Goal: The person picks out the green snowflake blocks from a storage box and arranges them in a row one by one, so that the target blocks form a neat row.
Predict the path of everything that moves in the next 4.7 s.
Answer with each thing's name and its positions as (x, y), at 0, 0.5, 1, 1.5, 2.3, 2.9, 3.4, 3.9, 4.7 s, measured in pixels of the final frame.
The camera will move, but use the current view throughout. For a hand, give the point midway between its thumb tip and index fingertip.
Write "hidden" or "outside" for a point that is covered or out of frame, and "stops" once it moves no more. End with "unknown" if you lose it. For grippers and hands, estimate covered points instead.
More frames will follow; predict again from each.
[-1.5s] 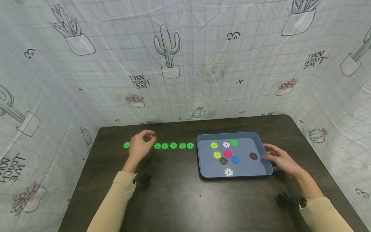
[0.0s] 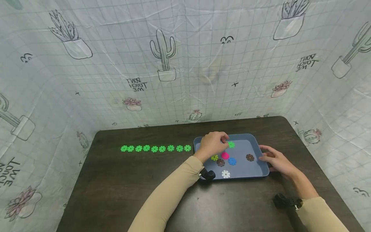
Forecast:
green snowflake block: (231, 144) (231, 144) (231, 147) (231, 151) (218, 147) (208, 144) (185, 143) (155, 140) hidden
left hand: (234, 141) (239, 143) (240, 147) (240, 150) (234, 148) (216, 142) (192, 139) (161, 136) unknown

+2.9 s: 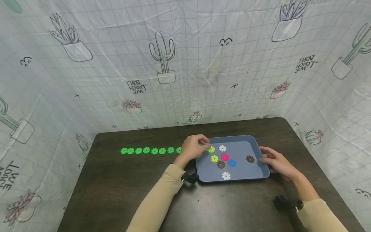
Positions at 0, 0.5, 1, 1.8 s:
green snowflake block: (208, 146) (185, 145) (155, 142) hidden
left hand: (216, 144) (192, 140) (161, 138) unknown

